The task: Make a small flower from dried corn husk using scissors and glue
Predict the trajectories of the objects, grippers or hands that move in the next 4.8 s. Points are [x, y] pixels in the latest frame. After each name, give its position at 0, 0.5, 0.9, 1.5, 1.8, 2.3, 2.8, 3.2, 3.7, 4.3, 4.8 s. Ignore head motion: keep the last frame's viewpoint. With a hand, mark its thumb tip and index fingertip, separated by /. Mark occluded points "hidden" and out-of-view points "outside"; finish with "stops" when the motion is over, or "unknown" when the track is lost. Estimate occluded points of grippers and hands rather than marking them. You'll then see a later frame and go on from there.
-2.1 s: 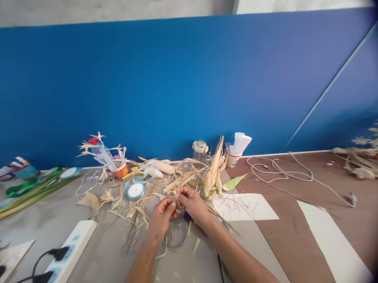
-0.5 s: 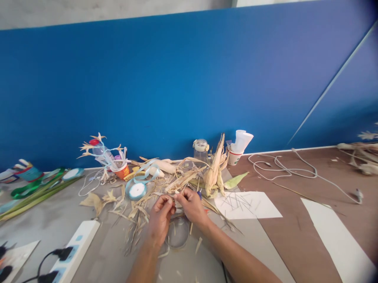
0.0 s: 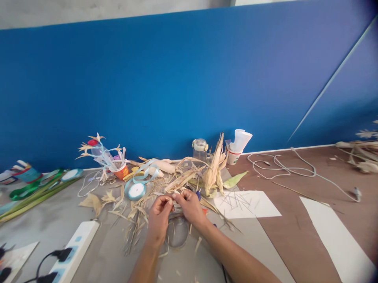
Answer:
small corn husk piece: [172, 197] [172, 197] [174, 198] [175, 196] [172, 197] [172, 198] [175, 202] stops
left hand: [172, 200]/[171, 202] [167, 198]/[170, 200] [170, 199]/[172, 201] [172, 200]/[169, 195] [169, 197]/[167, 200] [169, 199]/[171, 199] [177, 203]/[177, 209] [179, 206]/[176, 213] [180, 206]/[180, 211] [175, 200]/[176, 206] [178, 203]/[176, 211]
right hand: [175, 194]/[182, 202] [174, 193]/[180, 202] [176, 192]/[179, 202] [175, 190]/[180, 201] [173, 193]/[177, 202] [175, 193]/[179, 202] [176, 194]/[180, 203] [179, 206]/[174, 208] [181, 203]/[179, 207] [178, 197]/[178, 200] [177, 200]/[176, 204]

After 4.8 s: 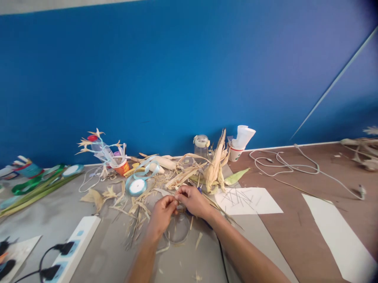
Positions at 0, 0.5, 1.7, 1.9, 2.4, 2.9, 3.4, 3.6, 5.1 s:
small corn husk piece: [177, 199] [177, 200] [170, 197] [170, 195] [169, 196] [168, 196] [166, 195] [162, 194] [167, 195]
left hand: [178, 199]/[177, 207] [180, 201]/[177, 208] [174, 198]/[174, 203] [173, 196]/[173, 202] [172, 196]/[172, 202] [170, 194]/[170, 201] [168, 194]/[168, 201] [163, 192]/[164, 197] [168, 193]/[168, 200]
right hand: [178, 196]/[177, 200] [179, 199]/[179, 202] [188, 182]/[187, 184] [198, 191]/[196, 192] [202, 213]/[201, 205] [189, 214]/[189, 216] [183, 216]/[183, 216] [181, 209]/[183, 207] [189, 179]/[192, 170]

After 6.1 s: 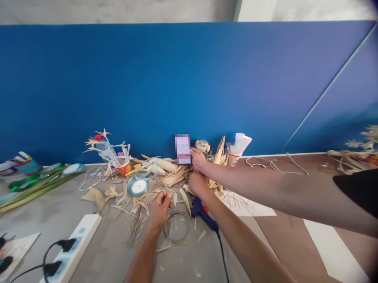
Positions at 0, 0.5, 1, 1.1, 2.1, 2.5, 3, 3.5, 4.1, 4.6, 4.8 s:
small corn husk piece: [169, 195] [169, 195] [170, 196] [170, 195] [172, 195] [168, 192] [164, 192] [169, 193] [171, 192] [175, 199] [176, 200]
black-handled scissors: hidden hidden hidden hidden [197, 178] [178, 188] [174, 196] [177, 202] [193, 197] [190, 205] [190, 206]
left hand: [171, 194]/[172, 198] [172, 194]/[172, 199] [172, 194]/[173, 198] [173, 194]/[173, 200] [174, 194]/[174, 200] [173, 195]/[174, 198] [164, 191]/[166, 189] [168, 192]/[169, 189] [172, 194]/[173, 199] [175, 196]/[175, 202] [175, 197]/[175, 203]

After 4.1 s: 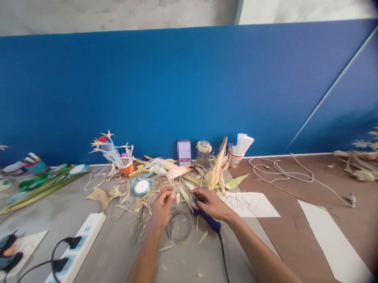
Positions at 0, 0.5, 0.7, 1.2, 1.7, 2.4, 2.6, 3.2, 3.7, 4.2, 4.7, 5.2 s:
small corn husk piece: [173, 193] [177, 199] [179, 200] [179, 199] [178, 198] [179, 199] [179, 200] [181, 201] stops
black-handled scissors: [194, 197] [191, 205] [192, 206] [192, 207] [193, 206] [199, 186] [198, 181] [201, 172] stops
left hand: [174, 194]/[175, 199] [177, 197]/[177, 202] [178, 197]/[177, 203] [179, 198]/[178, 203] [179, 197]/[178, 202] [181, 199]/[180, 205] [181, 199]/[181, 204] [182, 199]/[182, 204] [182, 199]/[182, 205] [186, 202]/[186, 207] stops
right hand: [195, 202]/[190, 195] [193, 214]/[189, 210] [193, 215]/[190, 213] [192, 216]/[191, 216] [194, 211]/[190, 211] [202, 190]/[201, 184] [201, 187]/[200, 180] [204, 178]/[198, 176] [199, 175]/[193, 174] [184, 203]/[181, 203] [184, 199]/[185, 205] [184, 203]/[182, 203]

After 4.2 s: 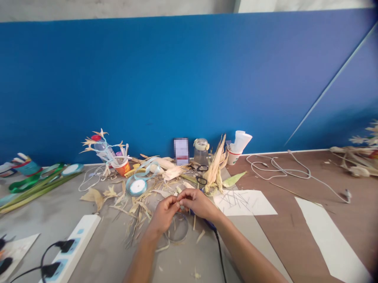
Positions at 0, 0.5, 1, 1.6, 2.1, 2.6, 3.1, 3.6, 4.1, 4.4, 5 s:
small corn husk piece: [178, 201] [179, 201] [179, 202] [180, 197] [177, 194] [174, 196] [186, 192] [184, 193] [181, 192] [175, 193] [178, 199]
left hand: [182, 202]/[183, 206] [182, 203]/[182, 207] [182, 202]/[183, 206] [179, 198]/[179, 200] [176, 197]/[177, 206] [170, 195]/[171, 209] [156, 192]/[158, 190] [164, 205]/[166, 209] [175, 196]/[175, 191] [173, 195]/[172, 193] [179, 200]/[180, 201]
right hand: [181, 203]/[177, 203] [181, 198]/[182, 204] [180, 203]/[178, 203] [182, 195]/[183, 199] [180, 196]/[179, 201] [178, 196]/[177, 201] [188, 192]/[189, 197] [184, 195]/[185, 200] [181, 191]/[184, 195] [178, 190]/[179, 189] [177, 201]/[175, 188]

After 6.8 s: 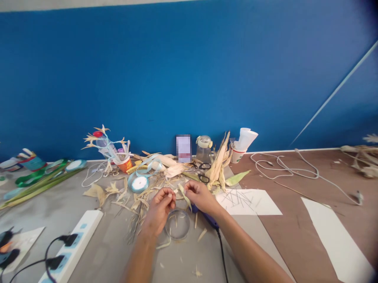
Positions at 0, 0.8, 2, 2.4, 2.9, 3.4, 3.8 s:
left hand: [173, 194]/[173, 194] [168, 200]/[171, 200] [168, 208]/[173, 210] [170, 207]/[172, 207] [163, 194]/[165, 195] [169, 196]/[171, 196] [168, 195]/[171, 196]
right hand: [187, 192]/[187, 195] [180, 216]/[177, 221] [186, 197]/[183, 195] [184, 200]/[184, 193] [182, 196]/[182, 197] [181, 196]/[181, 197] [177, 199]/[175, 199]

